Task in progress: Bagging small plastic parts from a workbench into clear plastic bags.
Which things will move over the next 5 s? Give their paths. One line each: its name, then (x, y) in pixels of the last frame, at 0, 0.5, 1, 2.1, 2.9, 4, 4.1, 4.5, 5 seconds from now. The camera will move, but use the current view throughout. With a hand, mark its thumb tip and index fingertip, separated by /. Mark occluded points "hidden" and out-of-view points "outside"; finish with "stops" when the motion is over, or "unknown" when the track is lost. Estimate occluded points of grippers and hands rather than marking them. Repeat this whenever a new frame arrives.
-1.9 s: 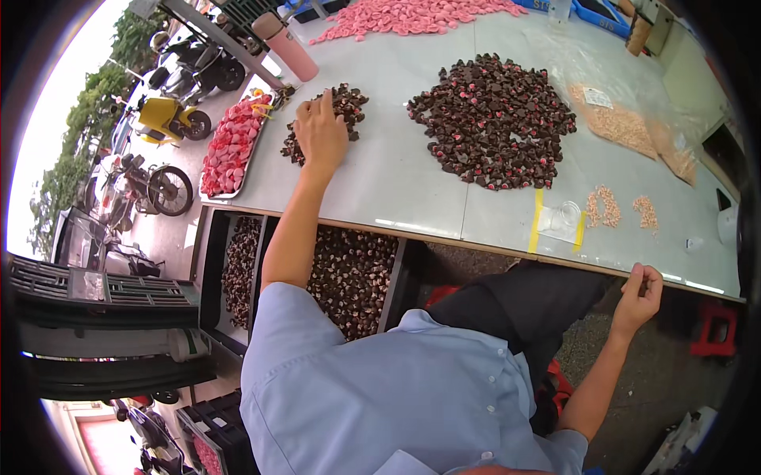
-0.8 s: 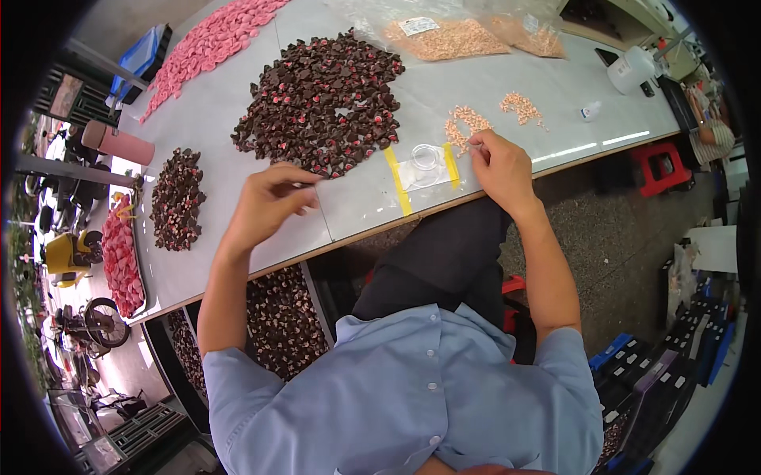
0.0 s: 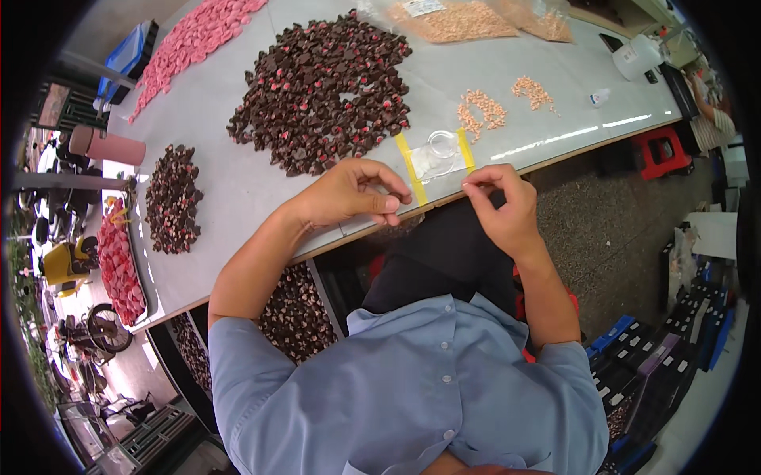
small dark brown plastic piece: (398, 201) (406, 209) (406, 214) (409, 203) (411, 181) (407, 180) (409, 180) (399, 186) (401, 185)
tiny peach plastic part: (464, 185) (407, 195) (408, 204) (461, 155) (457, 148) (409, 178) (412, 181) (400, 188) (403, 187)
left hand: (398, 205)/(404, 196) (406, 201)/(410, 200) (404, 204)/(407, 205) (409, 202)/(415, 196) (406, 182)/(415, 175) (403, 177)/(409, 171) (405, 177)/(411, 172) (393, 185)/(399, 177) (399, 186)/(403, 176)
right hand: (472, 182)/(478, 175) (418, 195)/(416, 189) (420, 203)/(422, 198) (473, 153)/(471, 150) (466, 148)/(467, 148) (437, 173)/(437, 167) (483, 149)/(483, 142) (551, 117)/(552, 112) (554, 106)/(546, 94)

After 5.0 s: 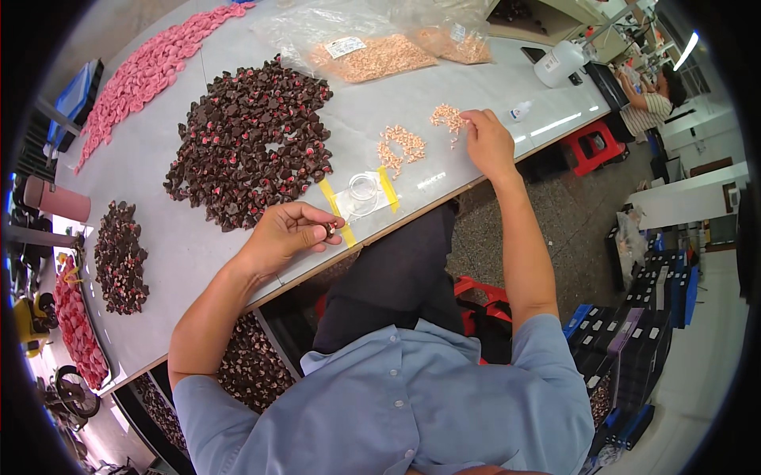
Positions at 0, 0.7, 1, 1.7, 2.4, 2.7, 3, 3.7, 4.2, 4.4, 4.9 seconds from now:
small dark brown plastic piece: (329, 229) (331, 230) (331, 231) (329, 234) (340, 252) (341, 263) (339, 251) (341, 260) (341, 253) (343, 246) (344, 237)
tiny peach plastic part: (332, 230) (334, 231) (333, 232) (331, 235) (340, 252) (342, 263) (338, 255) (340, 261) (343, 254) hidden hidden
tiny peach plastic part: hidden hidden hidden (471, 147) (376, 233) (347, 252) (340, 242) (340, 250) (351, 239) (377, 201) (381, 180)
left hand: (328, 230)/(331, 220) (328, 231)/(332, 222) (329, 231)/(331, 222) (327, 232)/(329, 223) (338, 243)/(342, 241) (341, 255)/(346, 250) (337, 247)/(339, 248) (339, 249)/(341, 251) (341, 244)/(344, 246) (341, 241)/(345, 241) (340, 236)/(347, 229)
right hand: (474, 128)/(466, 118) (493, 155)/(462, 134) (495, 157)/(468, 136) (476, 151)/(479, 147) (390, 225)/(395, 223) (356, 249)/(361, 244) (351, 240)/(354, 234) (352, 248)/(351, 246) (359, 236)/(358, 232) (384, 200)/(382, 196) (390, 177)/(392, 174)

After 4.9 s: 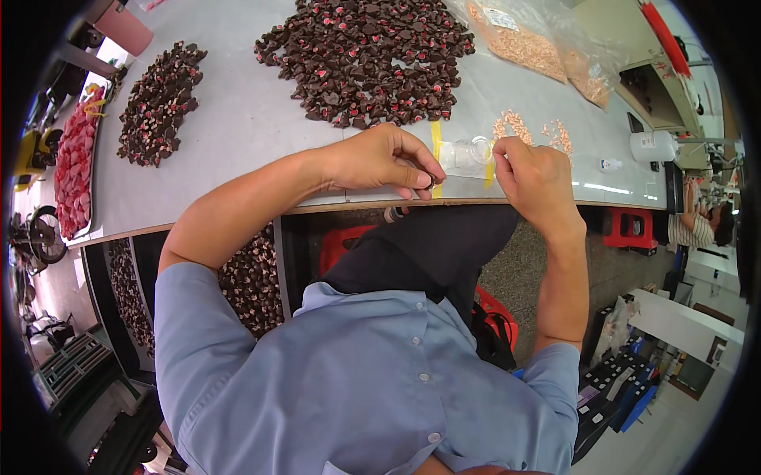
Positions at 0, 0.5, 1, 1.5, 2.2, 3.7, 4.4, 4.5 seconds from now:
small dark brown plastic piece: (432, 184) (434, 173) (430, 177) (420, 195) hidden hidden hidden hidden
small dark brown plastic piece: hidden hidden hidden hidden hidden (425, 169) (427, 190) (429, 192)
tiny peach plastic part: (492, 152) (491, 158) (439, 174) hidden hidden hidden hidden hidden
tiny peach plastic part: hidden hidden hidden hidden hidden (506, 156) (495, 174) (486, 180)
left hand: (431, 181)/(436, 178) (430, 170)/(435, 169) (430, 175)/(434, 171) (420, 191)/(422, 189) (342, 97)/(343, 78) (421, 172)/(428, 162) (427, 187)/(432, 185) (428, 188)/(432, 186)
right hand: (501, 155)/(506, 153) (496, 161)/(499, 160) (449, 175)/(453, 174) (434, 184)/(454, 173) (561, 185)/(562, 183) (513, 162)/(514, 153) (496, 175)/(500, 177) (488, 180)/(492, 181)

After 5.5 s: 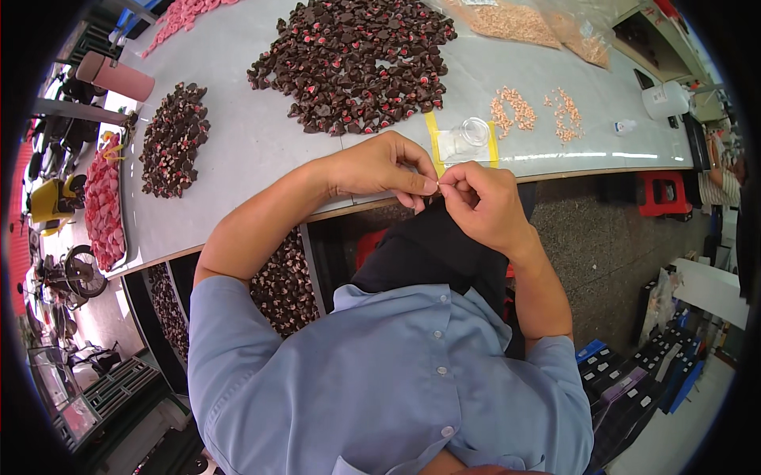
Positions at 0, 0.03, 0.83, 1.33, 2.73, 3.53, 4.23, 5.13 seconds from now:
small dark brown plastic piece: (432, 195) (431, 195) (439, 177) (439, 167) (434, 162) (424, 163) (431, 182) (431, 196)
tiny peach plastic part: (439, 183) (439, 182) (491, 133) (490, 130) (439, 163) (426, 165) (433, 182) hidden
tiny peach plastic part: hidden hidden hidden hidden hidden (577, 149) (493, 167) (436, 183)
left hand: (435, 187)/(435, 189) (435, 186)/(435, 188) (438, 180)/(443, 175) (436, 170)/(446, 162) (431, 161)/(440, 157) (422, 164)/(429, 157) (430, 175)/(437, 174) (434, 189)/(432, 188)
right hand: (448, 185)/(451, 181) (448, 185)/(451, 181) (501, 134)/(503, 133) (499, 133)/(502, 133) (449, 165)/(451, 163) (577, 152)/(581, 150) (500, 165)/(505, 166) (447, 184)/(452, 180)

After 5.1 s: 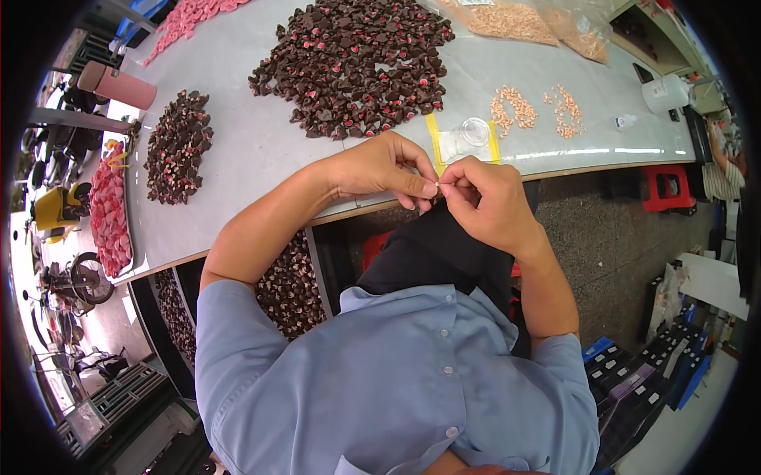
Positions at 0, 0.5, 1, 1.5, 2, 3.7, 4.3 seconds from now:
small dark brown plastic piece: (433, 197) (430, 199) (433, 192) (443, 183) (442, 176) (420, 162) hidden
tiny peach plastic part: hidden hidden hidden (444, 185) (444, 179) (422, 162) hidden
tiny peach plastic part: (438, 184) (437, 186) (466, 174) (490, 130) (489, 134) hidden hidden
left hand: (436, 190)/(433, 189) (435, 191)/(432, 192) (438, 187)/(435, 190) (440, 179)/(447, 178) (438, 172)/(447, 172) (416, 158)/(423, 154) (202, 115)/(189, 95)
right hand: (449, 184)/(453, 181) (447, 187)/(450, 184) (474, 172)/(475, 169) (500, 133)/(504, 131) (498, 137)/(501, 136) (535, 147)/(540, 156) (563, 149)/(565, 161)

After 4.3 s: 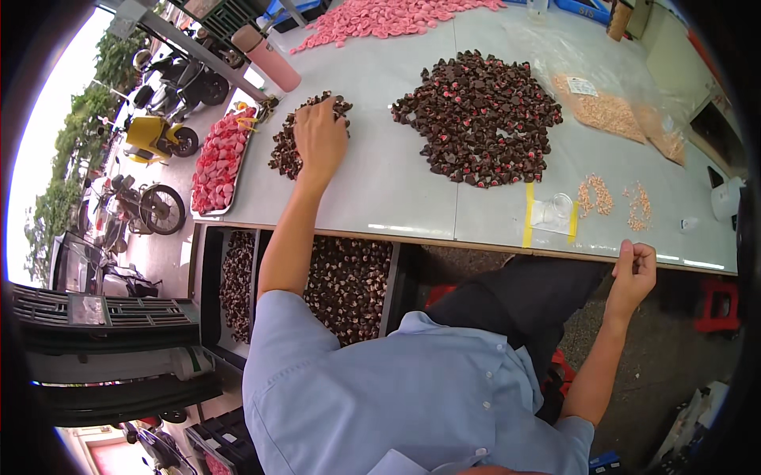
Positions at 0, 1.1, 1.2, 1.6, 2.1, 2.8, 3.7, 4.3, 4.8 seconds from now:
small dark brown plastic piece: hidden (398, 133) (398, 133) (384, 129) (405, 154) (504, 242) (516, 248) (512, 255) (516, 247)
tiny peach plastic part: hidden hidden hidden hidden (605, 213) (578, 243) (525, 243) (517, 247) (543, 240)
left hand: (344, 119)/(338, 97) (379, 123)/(386, 114) (370, 121)/(375, 112) (381, 135)/(388, 123) (403, 154)/(403, 148) (504, 233)/(501, 231) (514, 245)/(516, 244) (514, 251)/(511, 252) (517, 248)/(519, 247)
right hand: (627, 239)/(627, 250) (623, 237)/(624, 237) (625, 238)/(626, 238) (616, 230)/(617, 230) (609, 219)/(611, 216) (582, 243)/(585, 244) (531, 247)/(534, 243) (523, 251)/(528, 249) (549, 240)/(552, 238)

